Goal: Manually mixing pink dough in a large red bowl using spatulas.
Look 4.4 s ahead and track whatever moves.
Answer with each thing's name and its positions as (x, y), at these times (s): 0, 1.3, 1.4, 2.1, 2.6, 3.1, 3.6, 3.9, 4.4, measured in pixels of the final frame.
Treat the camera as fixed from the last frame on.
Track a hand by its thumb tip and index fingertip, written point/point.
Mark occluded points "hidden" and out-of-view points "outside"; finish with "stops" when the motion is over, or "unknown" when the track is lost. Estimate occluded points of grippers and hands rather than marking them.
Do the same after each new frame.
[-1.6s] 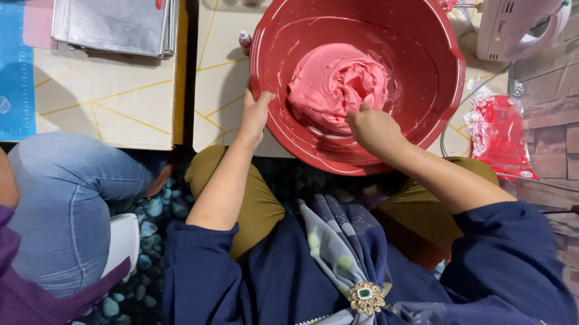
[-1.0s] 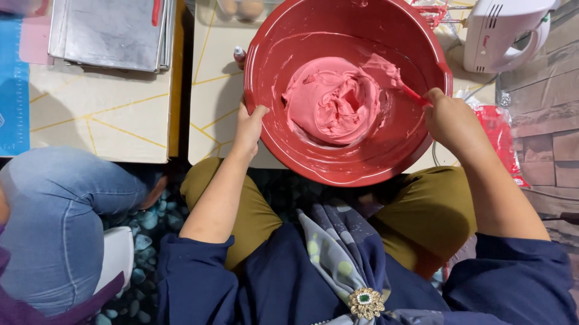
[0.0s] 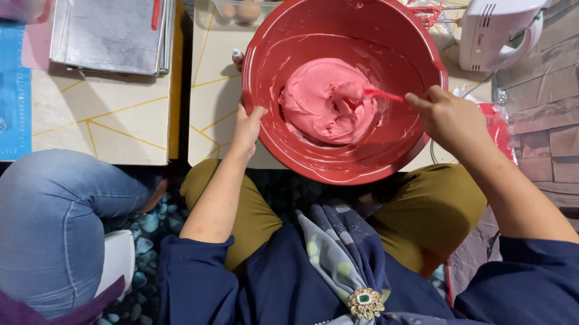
red spatula: (385, 95) (365, 110) (371, 100) (397, 136) (329, 135) (379, 98) (334, 147) (329, 100) (367, 108)
right hand: (427, 111)/(411, 99) (384, 122)/(376, 114) (399, 118)/(388, 108) (420, 136)/(426, 142) (339, 144)/(342, 136) (390, 115)/(395, 109) (356, 159)/(352, 153) (343, 117)/(345, 116) (387, 126)/(379, 108)

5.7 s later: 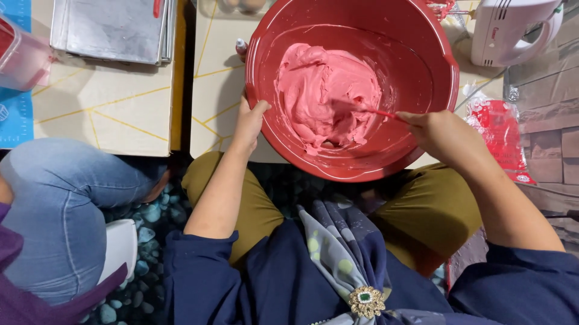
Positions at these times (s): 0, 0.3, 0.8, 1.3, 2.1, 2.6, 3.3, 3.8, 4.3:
red spatula: (380, 113) (391, 102) (345, 117) (368, 109) (417, 102) (365, 133) (383, 97) (369, 116) (336, 146)
right hand: (416, 129)/(403, 117) (402, 116)/(407, 117) (355, 124)/(348, 118) (384, 122)/(376, 112) (454, 116)/(447, 123) (373, 141)/(371, 133) (400, 113)/(392, 112) (385, 132)/(385, 132) (344, 153)/(346, 149)

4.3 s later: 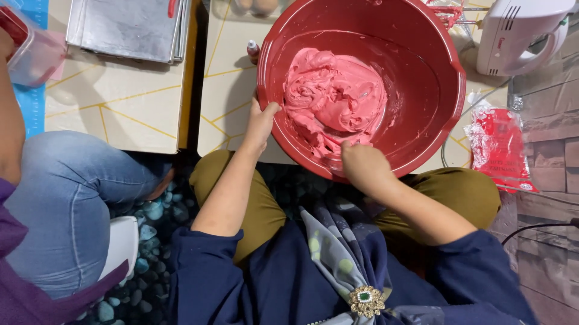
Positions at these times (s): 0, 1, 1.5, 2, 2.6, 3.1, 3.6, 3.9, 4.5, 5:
red spatula: (342, 149) (394, 100) (369, 132) (371, 126) (398, 99) (365, 119) (359, 124) (388, 100) (390, 133) (406, 146)
right hand: (350, 156)/(351, 152) (408, 121)/(408, 116) (392, 139)/(377, 132) (389, 135)/(380, 125) (419, 121)/(414, 104) (385, 129)/(378, 121) (372, 138)/(361, 125) (406, 117)/(398, 105) (424, 151)/(410, 138) (457, 116)/(452, 113)

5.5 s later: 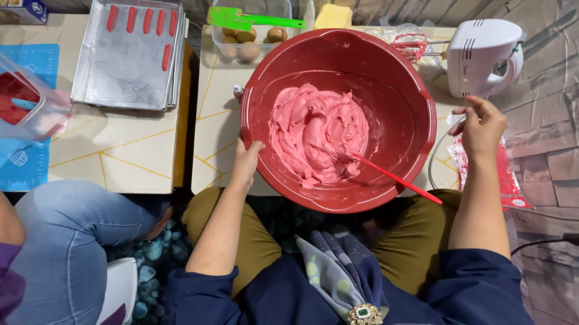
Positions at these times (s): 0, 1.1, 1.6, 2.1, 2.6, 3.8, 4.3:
red spatula: (389, 174) (389, 174) (389, 174) (389, 174) (364, 160) (318, 84) (365, 108)
left hand: (261, 144)/(253, 128) (249, 166)/(242, 169) (245, 156)/(242, 159) (221, 109)/(226, 119) (259, 96)/(248, 94) (257, 95)/(248, 92) (253, 98)/(254, 96)
right hand: (470, 108)/(464, 98) (441, 110)/(449, 129) (445, 109)/(449, 106) (438, 123)/(436, 134) (395, 186)/(387, 170) (309, 97)/(318, 92) (385, 108)/(390, 111)

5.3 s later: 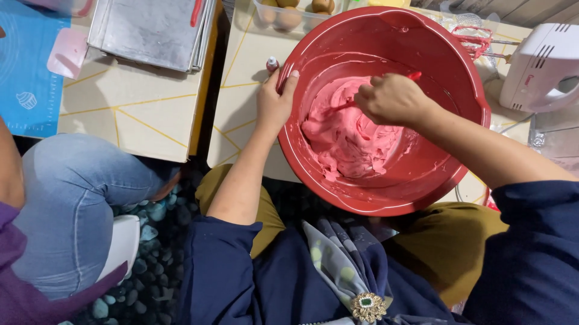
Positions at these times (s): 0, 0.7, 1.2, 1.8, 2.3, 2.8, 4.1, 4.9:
red spatula: (366, 96) (426, 95) (371, 82) (413, 128) (385, 86) (397, 136) (372, 162) (402, 179)
left hand: (299, 73)/(289, 66) (295, 75)/(296, 70) (295, 76)/(298, 72) (289, 79)/(294, 71) (290, 79)/(297, 73) (289, 77)/(292, 69) (289, 75)/(300, 74) (289, 76)/(296, 71)
right hand: (366, 104)/(375, 105) (446, 100)/(445, 104) (374, 78)/(379, 87) (422, 126)/(433, 128) (404, 88)/(408, 102) (404, 140)/(414, 132) (377, 167)/(382, 171) (418, 189)/(415, 181)

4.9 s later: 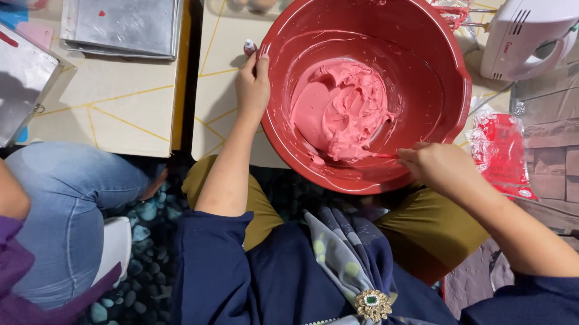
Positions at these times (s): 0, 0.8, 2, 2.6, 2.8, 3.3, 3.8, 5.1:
red spatula: (387, 156) (404, 109) (367, 108) (369, 116) (376, 119) (387, 150) (390, 153) (369, 114)
right hand: (403, 164)/(400, 156) (421, 123)/(425, 117) (397, 132)/(386, 120) (387, 131)/(385, 126) (403, 133)/(399, 122) (407, 148)/(394, 144) (409, 151)/(401, 153) (387, 119)/(386, 122)

